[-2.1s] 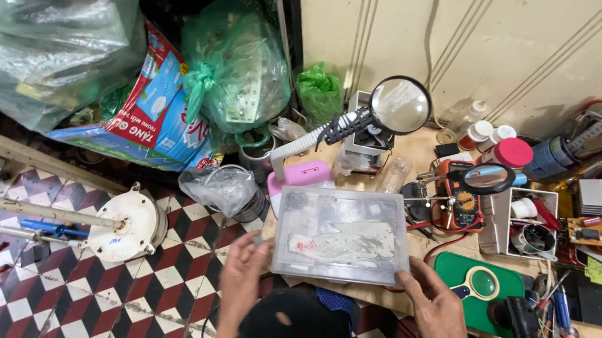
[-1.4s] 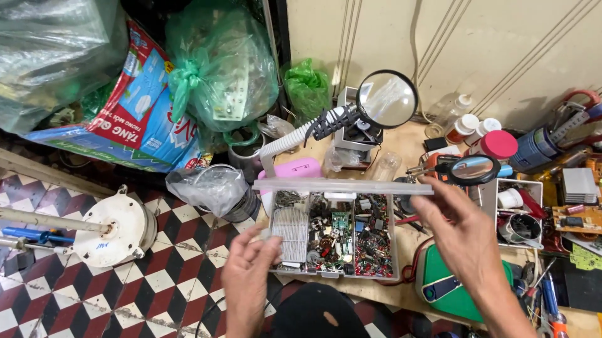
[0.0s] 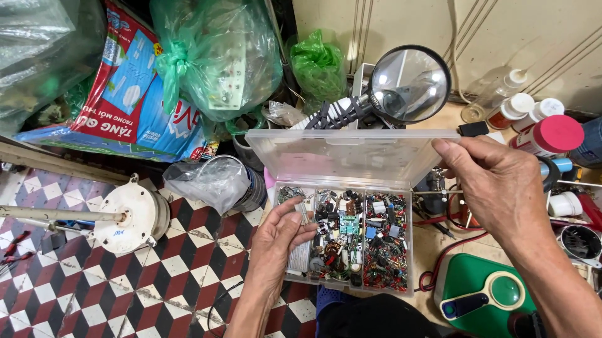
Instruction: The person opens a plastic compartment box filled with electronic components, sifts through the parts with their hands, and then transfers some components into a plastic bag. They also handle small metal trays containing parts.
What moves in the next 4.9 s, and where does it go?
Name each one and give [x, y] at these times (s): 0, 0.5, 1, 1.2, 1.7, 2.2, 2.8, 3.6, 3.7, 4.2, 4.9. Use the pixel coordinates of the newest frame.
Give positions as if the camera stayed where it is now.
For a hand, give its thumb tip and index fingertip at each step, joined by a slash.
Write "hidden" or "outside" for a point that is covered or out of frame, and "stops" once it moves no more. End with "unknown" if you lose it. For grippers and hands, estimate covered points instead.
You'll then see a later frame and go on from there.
small white plastic connector: [302, 213] [315, 211] [304, 208] stops
white gridded filter panel: [300, 253] [297, 244] [294, 236] [293, 242] [306, 256] stops
small green circuit board: [350, 224] [350, 224] [350, 224] [350, 224] [350, 224] [350, 224] [350, 224] [350, 224] [350, 224] [345, 222] [337, 201]
left hand: [299, 215]/[301, 198] [320, 219]/[318, 205] [318, 254]/[327, 219] [329, 270]/[328, 238] [316, 226]/[312, 205] [310, 224]/[319, 212] [307, 227]/[318, 222] [327, 228]/[325, 220] [329, 219]/[325, 211] [350, 237]/[346, 210] [338, 203]/[325, 196]
right hand: [442, 146]/[439, 169] [441, 147]/[448, 177] [441, 147]/[445, 175] [441, 146]/[442, 173] [442, 150]/[451, 181] [442, 153]/[435, 165] [442, 151]/[452, 184] [443, 153]/[436, 165] [444, 153]/[437, 167] [444, 155]/[434, 158] [442, 157]/[432, 161]

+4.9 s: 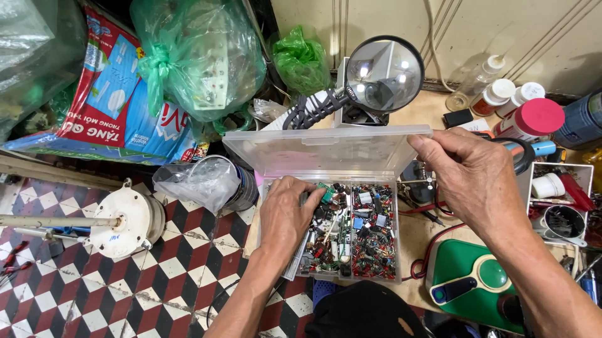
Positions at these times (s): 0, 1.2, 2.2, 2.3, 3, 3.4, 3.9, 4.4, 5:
white gridded filter panel: [295, 249] [278, 241] hidden hidden hidden hidden [281, 236] stops
left hand: [324, 193]/[312, 188] [341, 266]/[332, 240] [331, 227]/[324, 201] [322, 230]/[320, 212] [328, 234]/[323, 223] [305, 227]/[308, 212] [291, 275]/[303, 251] [327, 293]/[320, 257] [333, 293]/[323, 254]
right hand: [417, 142]/[408, 146] [415, 153]/[438, 186] [415, 154]/[435, 188] [415, 155]/[438, 189] [417, 153]/[426, 182] [416, 155]/[433, 187] [416, 160]/[425, 189] [417, 166]/[421, 188] [417, 167]/[418, 189]

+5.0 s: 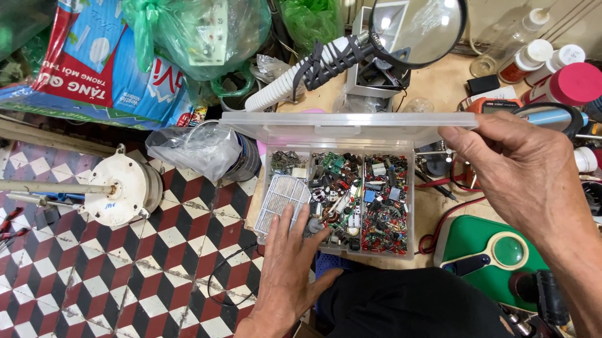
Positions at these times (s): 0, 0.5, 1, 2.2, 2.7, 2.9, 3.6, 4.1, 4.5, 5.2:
clear plastic compartment box with hinged lid: [342, 182] [342, 183] [343, 183] [360, 187] [380, 188] [374, 182] [360, 178] [358, 169] [364, 170] [366, 172]
left hand: [340, 268]/[330, 228] [357, 270]/[346, 238] [349, 268]/[337, 241] [385, 255]/[381, 200] [384, 255]/[388, 222] [382, 254]/[396, 225] [370, 254]/[379, 227] [380, 255]/[381, 234] [381, 251]/[385, 214] [389, 253]/[389, 216]
right hand: [449, 131]/[446, 158] [450, 132]/[441, 148] [453, 134]/[438, 131] [471, 151]/[468, 119] [488, 141]/[466, 118] [477, 128]/[461, 115] [462, 124]/[446, 108] [462, 116]/[444, 109] [462, 120]/[444, 105] [464, 123]/[445, 109]

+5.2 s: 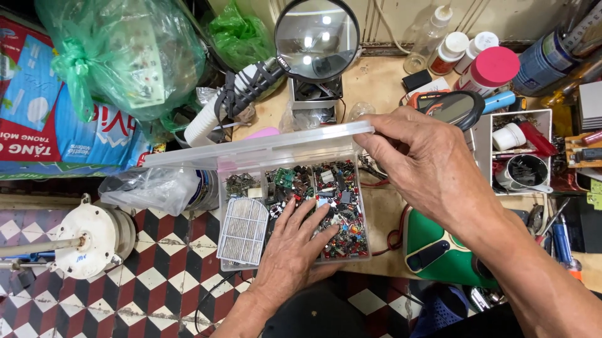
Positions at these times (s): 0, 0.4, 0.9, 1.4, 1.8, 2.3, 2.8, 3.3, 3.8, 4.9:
left hand: [346, 262]/[337, 227] [346, 269]/[323, 209] [344, 265]/[323, 228] [346, 269]/[328, 218] [331, 235]/[329, 220] [346, 226]/[346, 198] [346, 231]/[336, 213] [343, 231]/[333, 218] [334, 219]/[319, 208] [347, 203]/[329, 169]

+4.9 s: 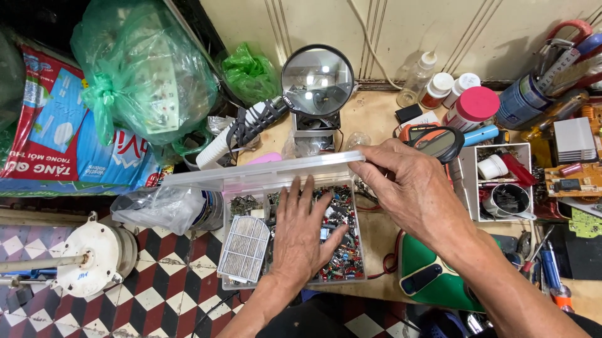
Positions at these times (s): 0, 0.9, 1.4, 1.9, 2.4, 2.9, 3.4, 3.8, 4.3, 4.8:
clear plastic compartment box with hinged lid: [290, 219] [289, 219] [286, 220] [280, 226] [282, 223] [285, 219] [290, 218] stops
small pale blue component: hidden hidden [331, 219] [304, 215] [277, 211] hidden hidden hidden hidden hidden
left hand: [346, 225]/[330, 193] [338, 240]/[335, 213] [332, 225]/[324, 215] [331, 243]/[336, 227] [279, 222]/[274, 208] [330, 252]/[327, 222] [332, 253]/[327, 228] [339, 265]/[328, 231] [343, 262]/[328, 235] [348, 260]/[337, 219]

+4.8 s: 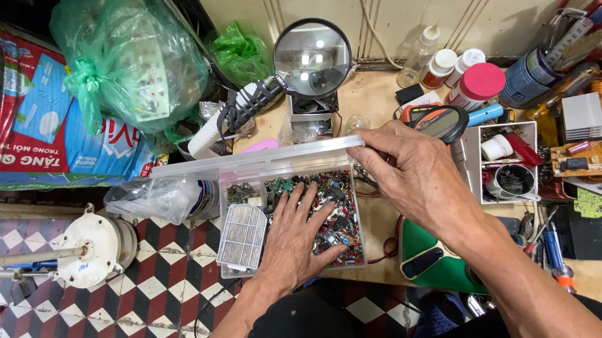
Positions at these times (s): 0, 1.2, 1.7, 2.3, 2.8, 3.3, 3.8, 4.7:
clear plastic compartment box with hinged lid: [286, 204] [286, 204] [287, 205] [285, 207] [286, 208] [285, 209] [280, 214] [269, 236]
left hand: [346, 246]/[334, 204] [325, 224]/[323, 218] [325, 226]/[324, 211] [318, 221]/[319, 209] [329, 228]/[327, 209] [327, 225]/[328, 212] [328, 224]/[327, 212] [245, 262]/[220, 238]
right hand: [355, 151]/[344, 141] [355, 151]/[342, 144] [355, 152]/[342, 144] [355, 155]/[342, 146] [357, 155]/[344, 148] [356, 155]/[345, 151] [356, 158]/[346, 154] [350, 207]/[335, 179]

